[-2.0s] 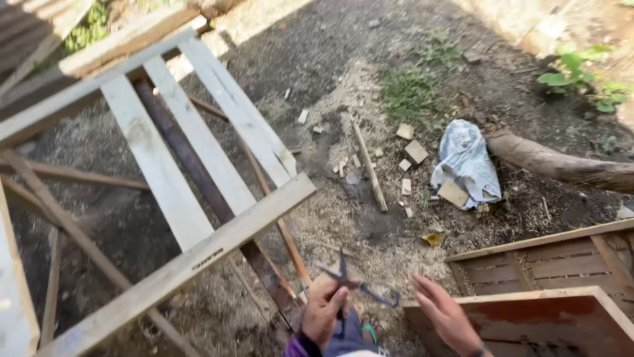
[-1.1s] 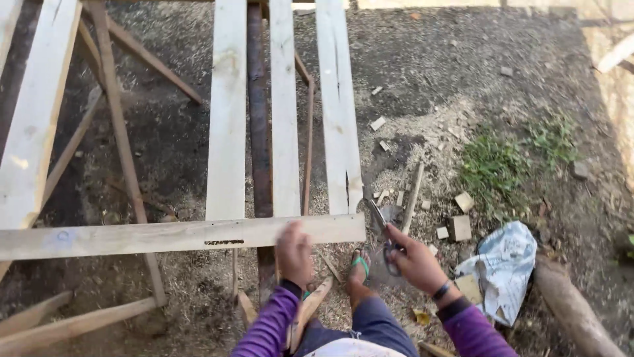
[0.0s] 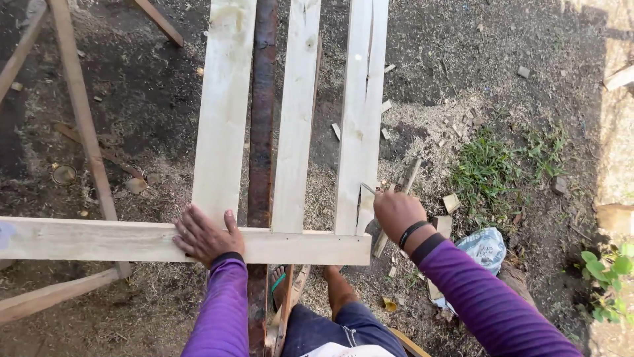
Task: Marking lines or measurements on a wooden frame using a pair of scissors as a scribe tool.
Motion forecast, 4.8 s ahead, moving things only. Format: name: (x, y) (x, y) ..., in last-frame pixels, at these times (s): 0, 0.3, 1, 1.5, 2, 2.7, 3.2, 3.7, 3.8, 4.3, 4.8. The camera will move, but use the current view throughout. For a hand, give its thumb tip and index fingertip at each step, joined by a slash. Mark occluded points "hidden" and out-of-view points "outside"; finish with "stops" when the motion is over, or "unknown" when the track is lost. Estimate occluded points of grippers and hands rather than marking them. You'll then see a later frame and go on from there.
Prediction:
metal scissors with dark blue handles: (371, 190) (368, 196) (387, 205) (382, 208) (373, 203) (378, 198) (366, 220) (367, 206) (363, 206) (373, 259) (369, 259)
right hand: (385, 206)/(387, 207) (377, 218)/(384, 214) (394, 206)/(383, 201) (395, 204)/(376, 196) (377, 214)/(376, 202) (380, 208)/(377, 195) (367, 242)/(368, 219) (367, 217)/(368, 198) (362, 225)/(366, 201) (373, 275)/(368, 241) (373, 272)/(365, 251)

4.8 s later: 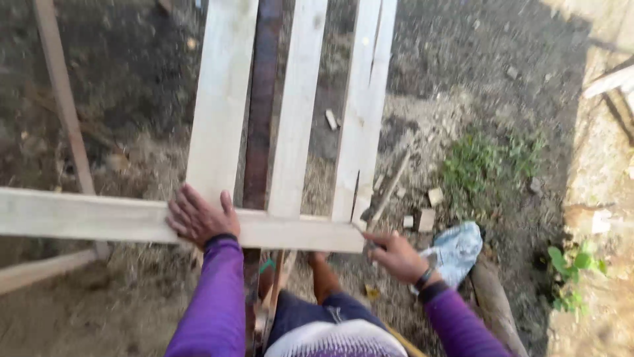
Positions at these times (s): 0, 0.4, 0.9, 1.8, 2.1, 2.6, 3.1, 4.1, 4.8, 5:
metal scissors with dark blue handles: (369, 238) (374, 194) (370, 189) (361, 179) (366, 211) (363, 221) (374, 199) (367, 223) (365, 219) (365, 229)
right hand: (373, 250)/(364, 231) (374, 203)/(374, 189) (341, 188)/(366, 200) (358, 185)/(362, 187) (359, 223)/(363, 216) (361, 235)/(368, 235) (379, 209)/(378, 199) (361, 236)/(365, 213) (363, 230)/(366, 205) (368, 236)/(366, 229)

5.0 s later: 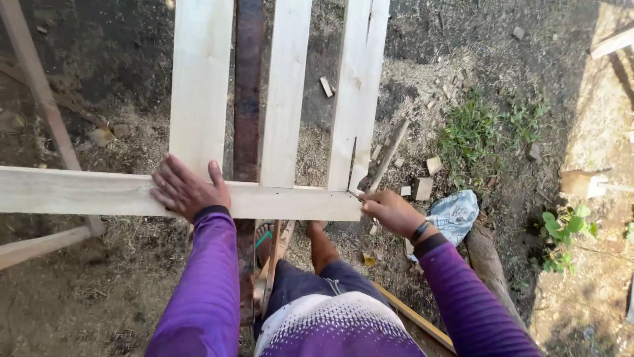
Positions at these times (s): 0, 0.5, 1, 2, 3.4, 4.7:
metal scissors with dark blue handles: (361, 198) (385, 227) (428, 219) (401, 120) (349, 188) (344, 170)
left hand: (210, 158)/(159, 151) (213, 161)/(166, 152) (379, 166)/(373, 133) (403, 123)/(397, 121) (361, 199)/(352, 218) (361, 203)/(351, 216)
right hand: (365, 205)/(362, 199) (387, 247)/(382, 217) (445, 233)/(423, 214) (426, 103)/(408, 110) (352, 184)/(344, 178) (349, 172)/(346, 167)

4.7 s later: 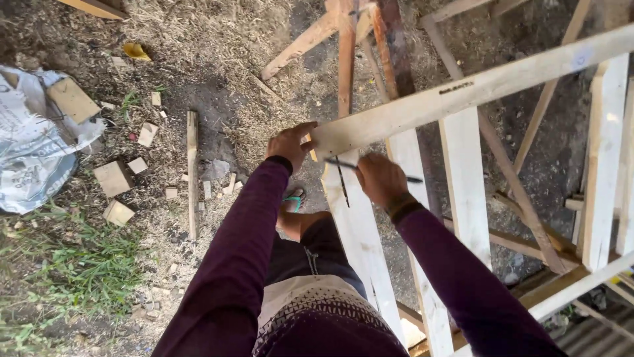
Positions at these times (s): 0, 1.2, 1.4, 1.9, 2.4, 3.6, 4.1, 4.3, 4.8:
metal scissors with dark blue handles: (365, 171) (363, 207) (362, 175) (344, 163) (358, 209) (348, 172) (381, 227) (364, 214) (336, 190)
left hand: (311, 145)/(312, 125) (311, 145)/(310, 123) (312, 145)/(311, 123) (313, 146)/(311, 123) (312, 146)/(311, 124) (311, 147)/(319, 120) (337, 250)/(354, 225) (314, 169)/(322, 142) (292, 230)/(295, 199)
right hand: (356, 172)/(364, 175) (358, 207)/(366, 206) (357, 180)/(369, 184) (343, 163)/(349, 163) (360, 206)/(361, 207) (345, 126)/(345, 139) (376, 231)/(375, 236) (359, 220)/(368, 222) (339, 197)/(343, 199)

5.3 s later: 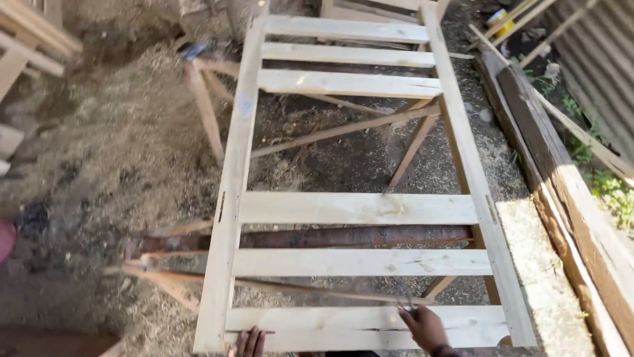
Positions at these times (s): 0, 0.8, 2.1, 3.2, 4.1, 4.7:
metal scissors with dark blue handles: (409, 308) (431, 344) (390, 336) (370, 327) (417, 330) (409, 319)
left hand: (268, 330)/(257, 307) (239, 263)/(213, 255) (232, 262)/(211, 253) (241, 255)/(220, 254) (240, 255)/(219, 251) (236, 259)/(216, 252)
right hand: (395, 310)/(408, 319) (422, 349)/(428, 352) (388, 335)/(389, 344) (369, 323)/(371, 326) (412, 327)/(417, 337) (402, 318)/(402, 325)

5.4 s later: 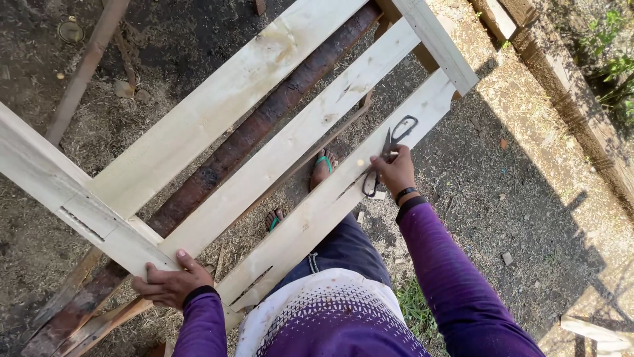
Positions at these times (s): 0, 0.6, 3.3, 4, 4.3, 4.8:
metal scissors with dark blue handles: (387, 152) (394, 153) (394, 145) (389, 160) (345, 184) (369, 178)
right hand: (377, 155)/(393, 151) (381, 166)/(379, 163) (383, 156)/(388, 160) (376, 169)/(379, 172) (352, 189)/(356, 190) (356, 186)/(361, 191)

